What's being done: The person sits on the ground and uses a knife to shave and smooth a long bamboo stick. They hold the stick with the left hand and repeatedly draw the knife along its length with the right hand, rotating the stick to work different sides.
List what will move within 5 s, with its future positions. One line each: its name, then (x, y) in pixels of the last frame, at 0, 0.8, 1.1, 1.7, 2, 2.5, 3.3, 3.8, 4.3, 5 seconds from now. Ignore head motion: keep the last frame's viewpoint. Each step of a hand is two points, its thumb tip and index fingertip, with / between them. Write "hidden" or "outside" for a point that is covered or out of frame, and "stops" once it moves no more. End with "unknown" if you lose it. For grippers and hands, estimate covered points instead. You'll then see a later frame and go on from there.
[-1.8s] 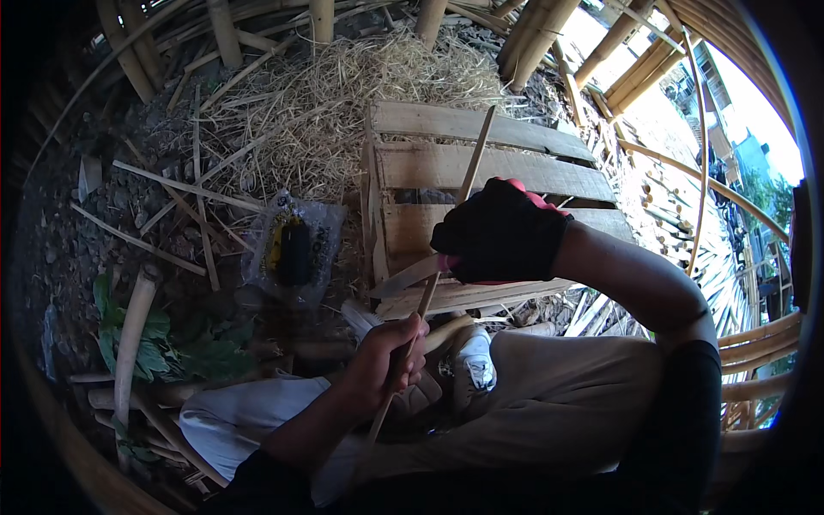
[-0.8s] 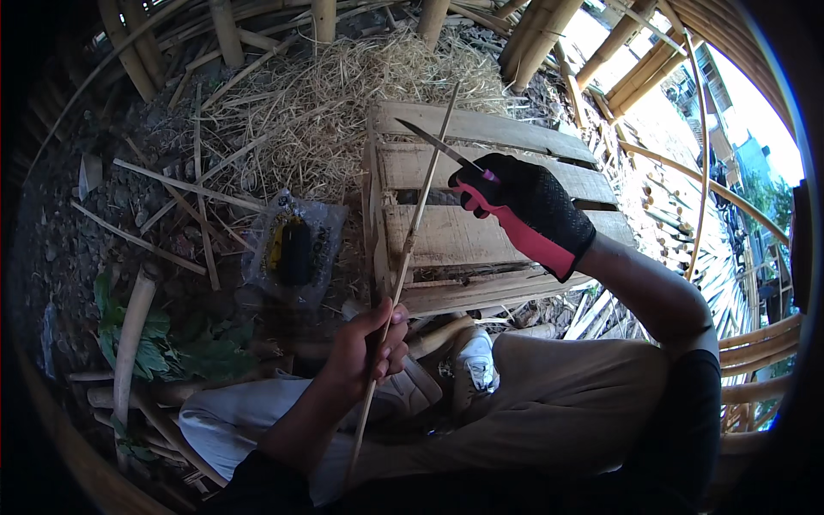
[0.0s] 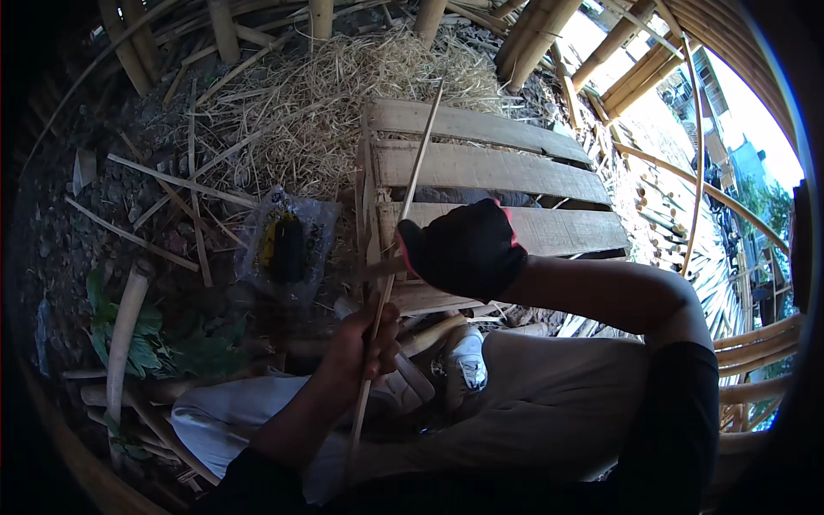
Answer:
knife with pink handle: (402, 264) (404, 242) (403, 233) (411, 243) (404, 247) (409, 239) (412, 246) (408, 244) (411, 240) (398, 242)
right hand: (411, 245)/(432, 241) (415, 215)/(441, 220) (413, 205)/(439, 212) (440, 262)/(435, 257) (432, 257)/(443, 259) (415, 253)/(446, 242) (435, 264)/(443, 280) (421, 265)/(433, 270) (410, 262)/(436, 249) (403, 269)/(424, 279)

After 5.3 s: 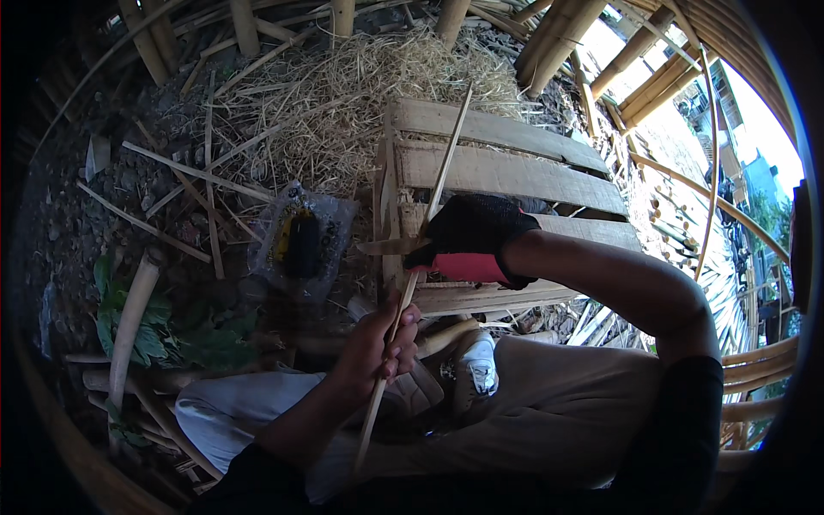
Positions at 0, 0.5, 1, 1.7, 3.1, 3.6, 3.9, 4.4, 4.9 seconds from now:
knife with pink handle: (417, 245) (427, 249) (442, 267) (443, 247) (438, 247) (435, 243) (421, 239) (422, 243) (417, 249)
left hand: (390, 287)/(408, 324) (397, 288)/(411, 326) (396, 290)/(407, 326) (402, 294)/(415, 326) (400, 297)/(418, 331) (400, 295)/(417, 327) (390, 288)/(407, 324) (398, 296)/(409, 323) (398, 302)/(413, 319)
right hand: (413, 265)/(444, 262) (422, 275)/(456, 259) (443, 275)/(470, 267) (449, 258)/(476, 245) (449, 230)/(460, 229) (442, 219)/(467, 217) (431, 214)/(450, 217) (436, 226)/(442, 213) (434, 233)/(428, 208)

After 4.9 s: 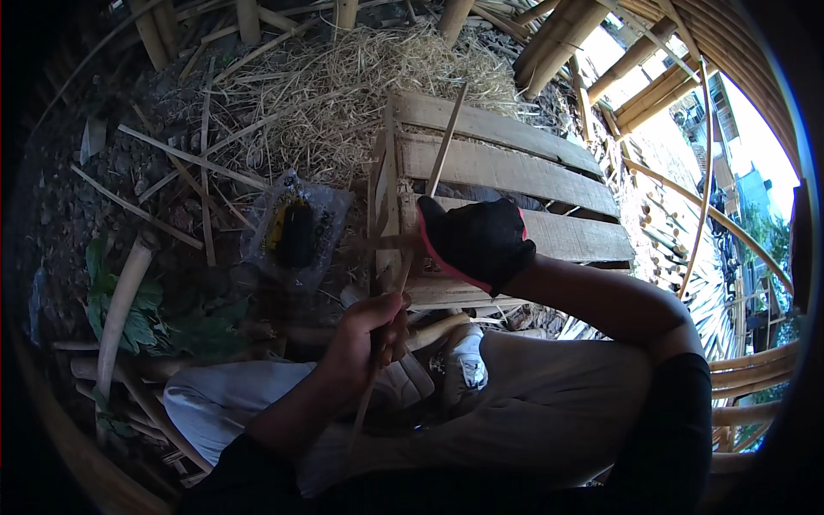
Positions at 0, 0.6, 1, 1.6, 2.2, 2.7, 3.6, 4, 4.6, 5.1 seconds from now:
long thin bamboo strip: (407, 264) (407, 261) (418, 263) (436, 270) (445, 269) (436, 269) (443, 266) (442, 272) (443, 272) (426, 254)
knife with pink handle: (412, 241) (421, 232) (426, 241) (461, 201) (484, 225) (444, 256) (483, 191) (455, 248) (492, 178) (473, 205)
left hand: (393, 292)/(407, 309) (391, 295)/(408, 309) (404, 302)/(412, 312) (409, 293)/(441, 311) (431, 307)/(426, 337) (420, 298)/(421, 339) (432, 316)/(425, 349) (439, 317)/(430, 346) (433, 321)/(428, 344) (396, 292)/(416, 322)
right hand: (429, 225)/(423, 201) (428, 232)/(436, 228) (436, 233)/(450, 230) (488, 221)/(463, 198) (487, 227)/(471, 199) (458, 236)/(457, 224) (478, 178)/(508, 219) (469, 205)/(497, 234) (497, 163)/(518, 200) (480, 223)/(489, 213)

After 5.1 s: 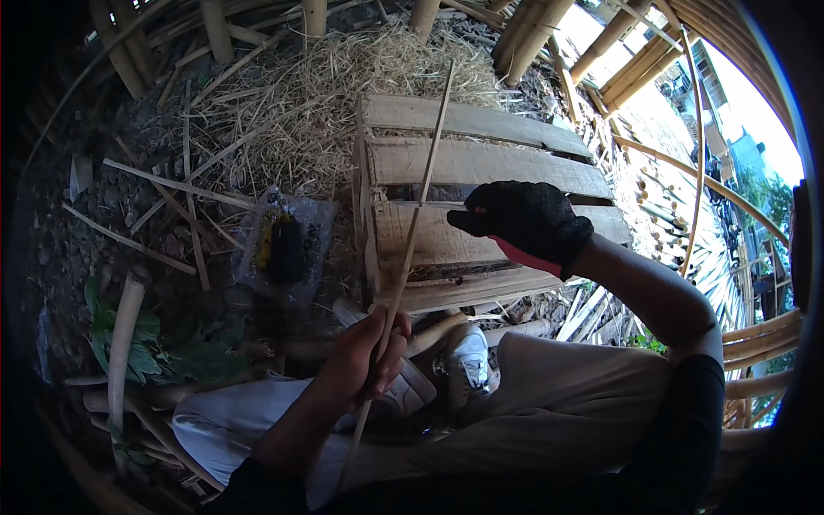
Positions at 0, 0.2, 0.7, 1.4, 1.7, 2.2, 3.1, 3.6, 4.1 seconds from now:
long thin bamboo strip: (407, 263) (397, 260) (409, 279) (409, 281) (414, 280) (415, 278) (435, 275) (420, 267) (418, 269)
knife with pink handle: (453, 206) (457, 206) (409, 264) (412, 265) (412, 278) (447, 188) (487, 130) (492, 138) (422, 274)
left hand: (379, 305)/(405, 333) (368, 305)/(391, 345) (391, 312)/(402, 346) (389, 301)/(406, 342) (393, 302)/(406, 344) (398, 308)/(409, 349) (414, 325)/(421, 358) (397, 314)/(407, 351) (405, 320)/(412, 346)
right hand: (461, 225)/(472, 212) (458, 230)/(464, 223) (430, 259)/(410, 228) (428, 237)/(426, 218) (425, 249)/(434, 246) (450, 168)/(485, 195) (491, 118)/(518, 144) (502, 143)/(521, 185) (446, 289)/(421, 287)

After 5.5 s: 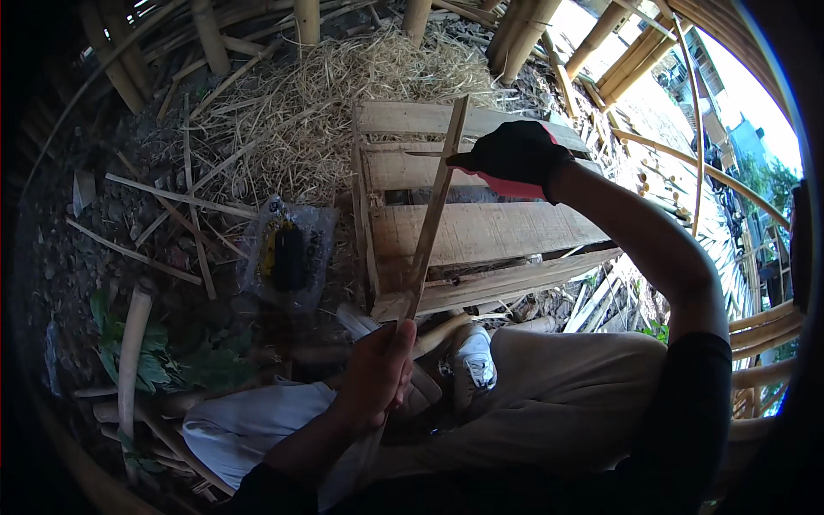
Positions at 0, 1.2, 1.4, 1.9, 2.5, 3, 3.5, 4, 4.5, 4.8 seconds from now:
knife with pink handle: (453, 154) (433, 219) (426, 237) (421, 261) (458, 152) (438, 239) (439, 216) (429, 257) (440, 201) (447, 225)
left hand: (406, 323)/(413, 352) (396, 320)/(407, 353) (396, 318)/(405, 352) (392, 313)/(405, 352) (393, 303)/(408, 345) (399, 312)/(411, 351) (400, 322)/(412, 355) (409, 332)/(420, 362) stops
right hand: (452, 177)/(470, 180) (437, 224)/(463, 221) (433, 241)/(469, 235) (437, 264)/(465, 252) (453, 169)/(488, 175) (435, 264)/(469, 242) (431, 245)/(481, 229) (435, 254)/(476, 244) (451, 209)/(493, 208) (451, 225)/(487, 218)

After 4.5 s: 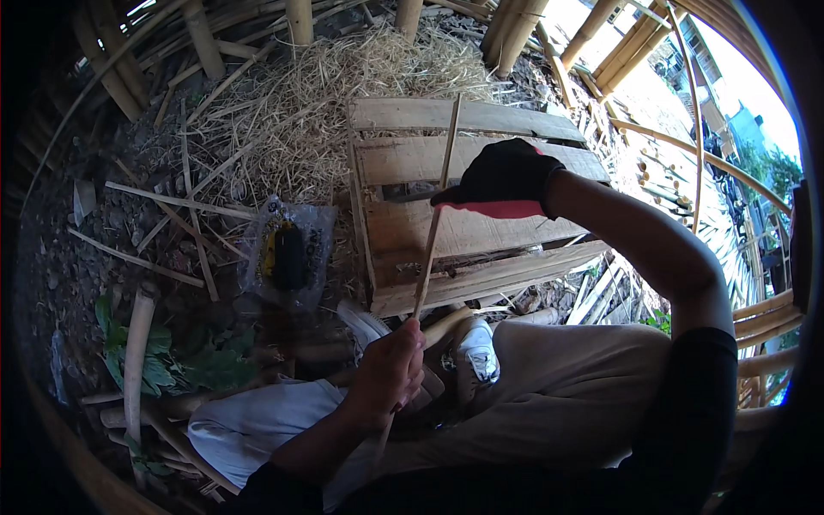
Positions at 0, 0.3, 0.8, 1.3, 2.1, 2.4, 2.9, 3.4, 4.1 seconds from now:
long thin bamboo strip: (425, 276) (427, 277) (433, 277) (430, 279) (426, 279) (412, 274) (405, 271) (393, 265) (402, 265)
knife with pink handle: (435, 194) (443, 218) (474, 116) (466, 124) (516, 127) (514, 195) (453, 243) (441, 191) (409, 295)
left hand: (412, 321)/(419, 353) (412, 327)/(422, 357) (411, 320)/(422, 354) (411, 322)/(421, 358) (404, 317)/(417, 337) (391, 317)/(407, 334) (382, 324)/(401, 341) (368, 323)/(390, 342) (384, 323)/(399, 347)
right hand: (446, 202)/(489, 200) (446, 218)/(484, 211) (468, 135)/(515, 139) (473, 135)/(509, 131) (526, 149)/(519, 144) (527, 218)/(517, 211) (471, 263)/(457, 255) (474, 232)/(457, 217) (414, 257)/(442, 282)

